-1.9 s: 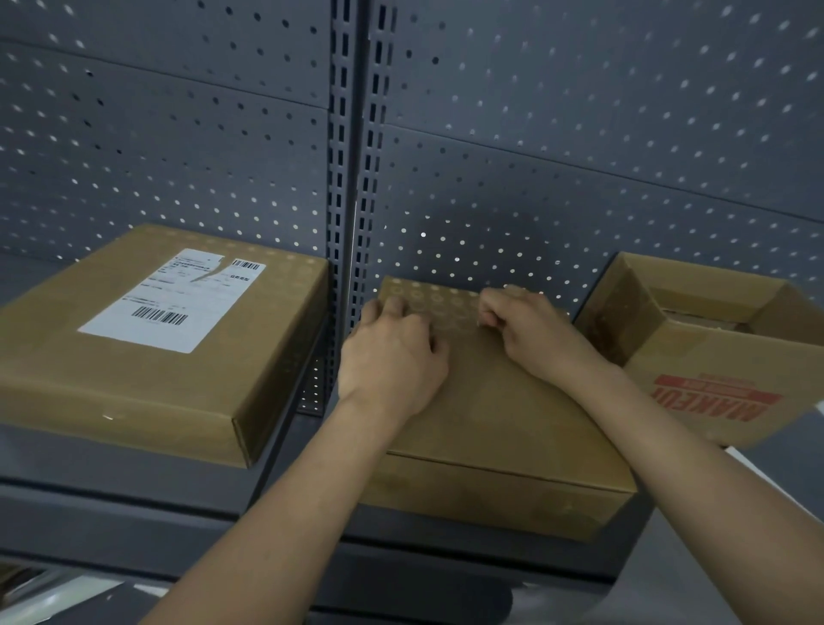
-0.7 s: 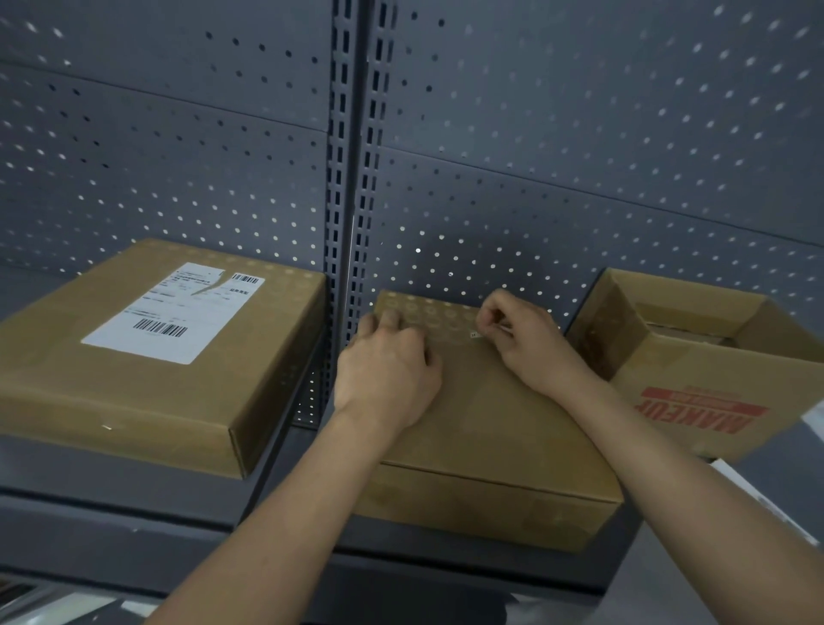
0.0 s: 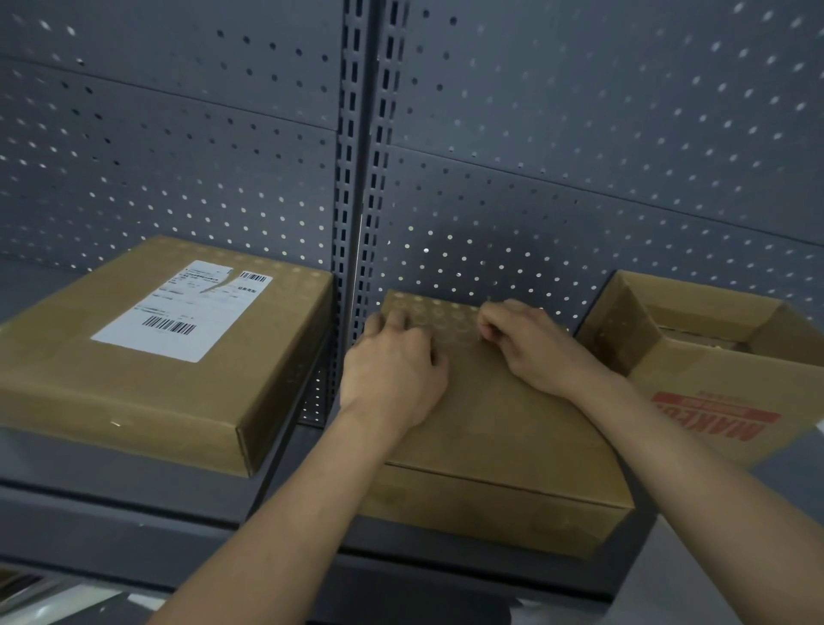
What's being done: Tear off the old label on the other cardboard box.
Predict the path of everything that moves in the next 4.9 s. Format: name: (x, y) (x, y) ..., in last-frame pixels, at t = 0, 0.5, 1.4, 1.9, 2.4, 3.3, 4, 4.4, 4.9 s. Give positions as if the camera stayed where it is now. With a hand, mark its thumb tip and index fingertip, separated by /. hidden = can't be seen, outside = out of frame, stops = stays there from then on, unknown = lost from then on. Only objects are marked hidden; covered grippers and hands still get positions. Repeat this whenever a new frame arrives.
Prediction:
small scrap of old label: (493, 331) (492, 330) (488, 322) (493, 330) (494, 328) (502, 322) (600, 313) (752, 314) (771, 333)
white label backing strip: (667, 582) (667, 582) (667, 582) (667, 582) (667, 582) (667, 582) (667, 582) (667, 582) (698, 619)
new white shipping label: (783, 525) (783, 525) (783, 525) (783, 525) (783, 525) (783, 525) (783, 525) (783, 525) (787, 549)
left hand: (438, 345)/(427, 337) (436, 343)/(426, 338) (437, 346)/(427, 338) (438, 345)/(425, 341) (438, 345)/(429, 333) (440, 344)/(429, 329) (441, 343)/(438, 351) (608, 401)/(607, 432) (725, 543)/(681, 519)
right hand: (505, 335)/(496, 339) (483, 332)/(490, 331) (490, 323)/(503, 325) (493, 327)/(502, 327) (494, 330)/(494, 330) (485, 325)/(484, 319) (583, 313)/(590, 312) (748, 314)/(749, 308) (770, 316)/(770, 319)

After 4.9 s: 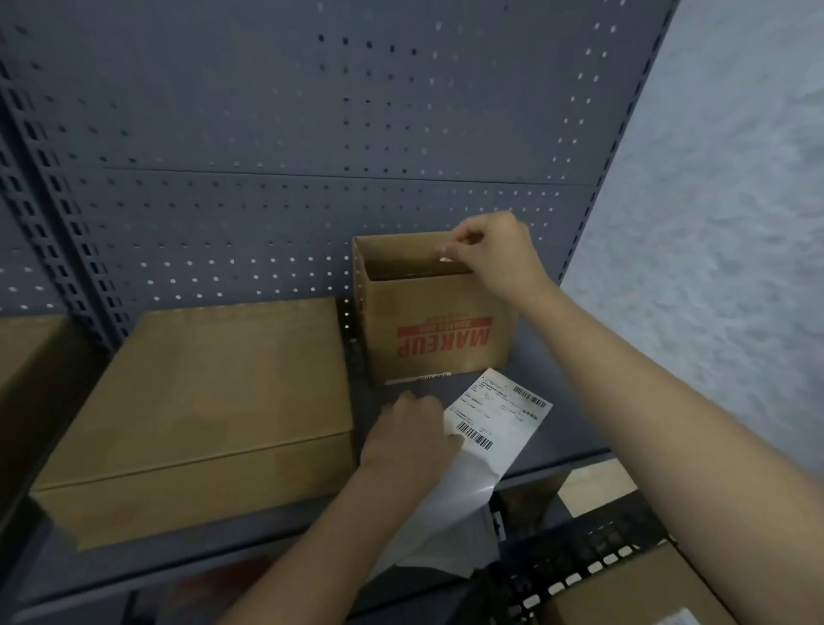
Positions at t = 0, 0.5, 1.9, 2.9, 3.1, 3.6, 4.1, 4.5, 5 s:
small scrap of old label: (445, 258) (453, 267) (472, 250) (474, 252) (475, 252) hidden hidden hidden hidden
white label backing strip: (453, 496) (446, 486) (429, 477) (443, 469) (446, 472) (442, 472) (464, 472) (492, 451) (495, 449)
new white shipping label: (497, 415) (497, 417) (513, 390) (526, 392) (528, 392) (524, 391) (530, 387) (543, 389) (543, 395)
left hand: (459, 429)/(433, 425) (461, 445)/(437, 416) (468, 402)/(461, 377) (477, 400)/(472, 375) (478, 399)/(473, 377) (475, 397)/(473, 375) (489, 388)/(479, 369) (492, 378)/(491, 369) (498, 384)/(495, 374)
right hand: (438, 245)/(443, 248) (450, 260)/(456, 250) (460, 251)/(454, 243) (463, 251)/(468, 248) (484, 243)/(470, 222) (467, 247)/(462, 245) (463, 342)/(470, 352) (485, 356)/(485, 361) (496, 360)/(491, 369)

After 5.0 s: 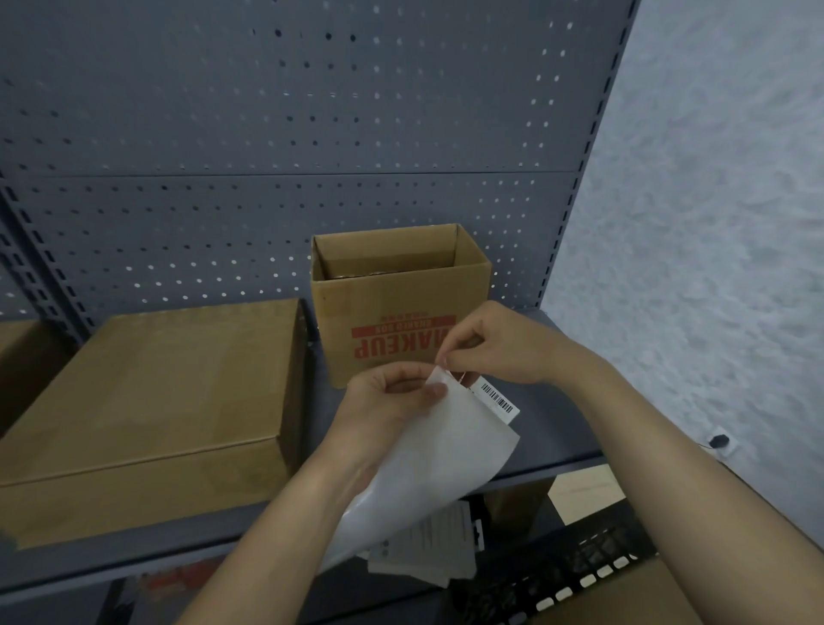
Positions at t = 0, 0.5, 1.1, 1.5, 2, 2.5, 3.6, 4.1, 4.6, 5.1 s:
white label backing strip: (431, 457) (417, 459) (414, 472) (422, 467) (417, 471) (421, 469) (373, 440) stops
new white shipping label: (489, 399) (460, 385) (463, 358) (491, 331) (481, 278) (454, 228) (119, 321) (124, 325) (132, 338) (136, 345)
left hand: (442, 388)/(443, 376) (419, 394)/(424, 364) (392, 434)/(421, 421) (387, 453)/(414, 452) (389, 460)/(407, 459) (393, 456)/(407, 424) (88, 315)/(139, 323) (86, 337)/(119, 334) (95, 348)/(121, 353) (105, 367)/(116, 347)
right hand: (442, 361)/(438, 371) (458, 346)/(458, 361) (485, 307)/(474, 323) (511, 268)/(513, 283) (511, 215)/(511, 231) (477, 174)/(463, 193) (99, 308)/(138, 346) (189, 293)/(198, 318) (183, 324)/(183, 340) (174, 328)/(187, 345)

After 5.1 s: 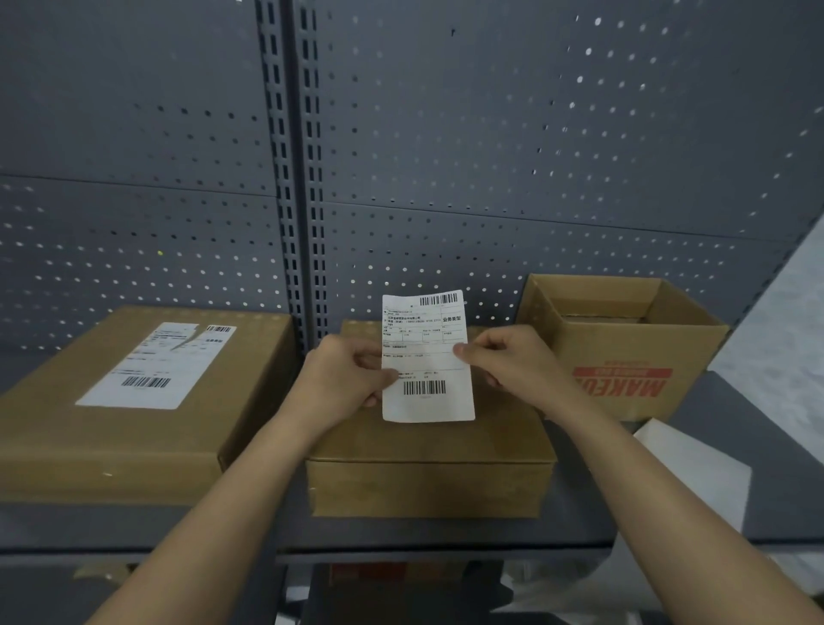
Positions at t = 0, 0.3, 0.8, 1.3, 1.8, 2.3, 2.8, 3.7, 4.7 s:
new white shipping label: (427, 357) (427, 363) (428, 365) (429, 366) (428, 381) (425, 385) (424, 388) (420, 382) (420, 382)
left hand: (396, 371)/(400, 354) (403, 388)/(407, 357) (404, 393)/(413, 355) (398, 395)/(400, 351) (404, 411)/(411, 384) (422, 374)/(413, 368) (407, 335)/(402, 334) (407, 376)/(394, 337) (411, 388)/(400, 341)
right hand: (455, 346)/(462, 362) (447, 379)/(460, 368) (445, 391)/(462, 372) (444, 396)/(457, 373) (449, 422)/(465, 417) (426, 367)/(439, 372) (440, 329)/(442, 337) (421, 385)/(450, 386) (426, 384)/(433, 344)

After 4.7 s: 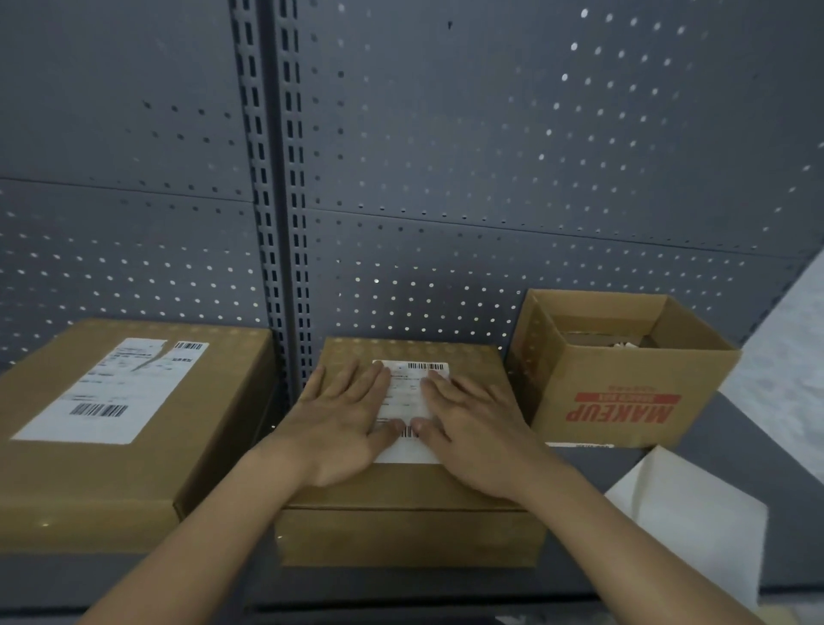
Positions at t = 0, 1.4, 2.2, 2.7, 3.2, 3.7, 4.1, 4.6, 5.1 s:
smaller flat cardboard box: (411, 451) (415, 449) (401, 527) outside outside outside outside outside outside
new white shipping label: (408, 410) (414, 414) (409, 496) outside outside outside outside outside outside
left hand: (400, 417)/(389, 362) (362, 413)/(321, 387) (324, 468)/(299, 393) (612, 576)/(596, 473) outside outside outside outside outside
right hand: (416, 414)/(425, 366) (488, 413)/(490, 411) (532, 538)/(554, 509) outside outside outside outside outside outside

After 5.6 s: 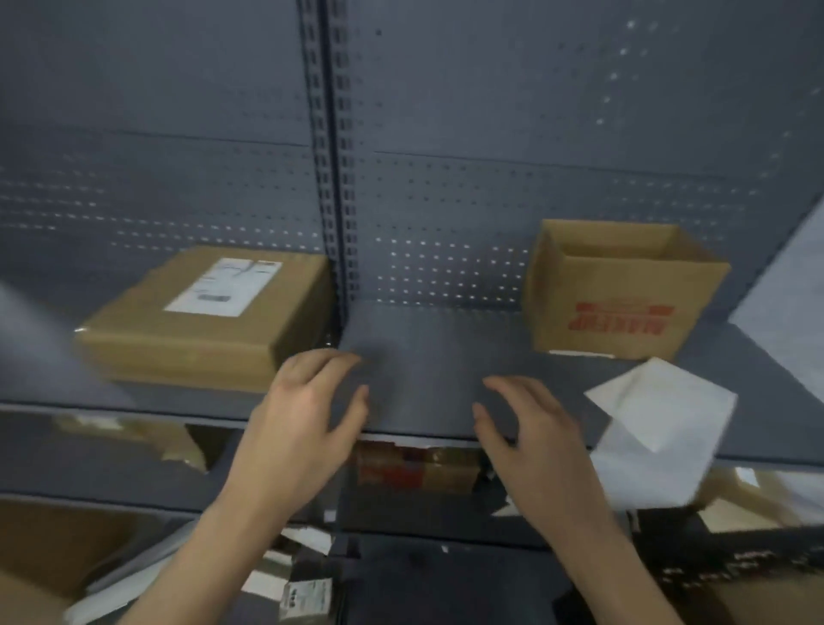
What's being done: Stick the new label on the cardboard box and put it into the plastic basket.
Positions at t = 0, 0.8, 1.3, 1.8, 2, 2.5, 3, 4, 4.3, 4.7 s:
cardboard box with torn label: (216, 316) (216, 316) (210, 313) (280, 321) (324, 327) (409, 338) stops
left hand: (362, 388)/(359, 364) (167, 302)/(175, 296) (162, 284)/(142, 300) (215, 296)/(214, 291) (262, 301)/(257, 295) (355, 309)/(328, 302) (371, 278)/(349, 256) (377, 274)/(378, 261) stops
right hand: (476, 406)/(479, 375) (285, 305)/(305, 294) (258, 291)/(270, 290) (326, 293)/(340, 293) (374, 299)/(385, 296) (461, 305)/(464, 300) (449, 270)/(447, 271) (437, 275)/(421, 280) stops

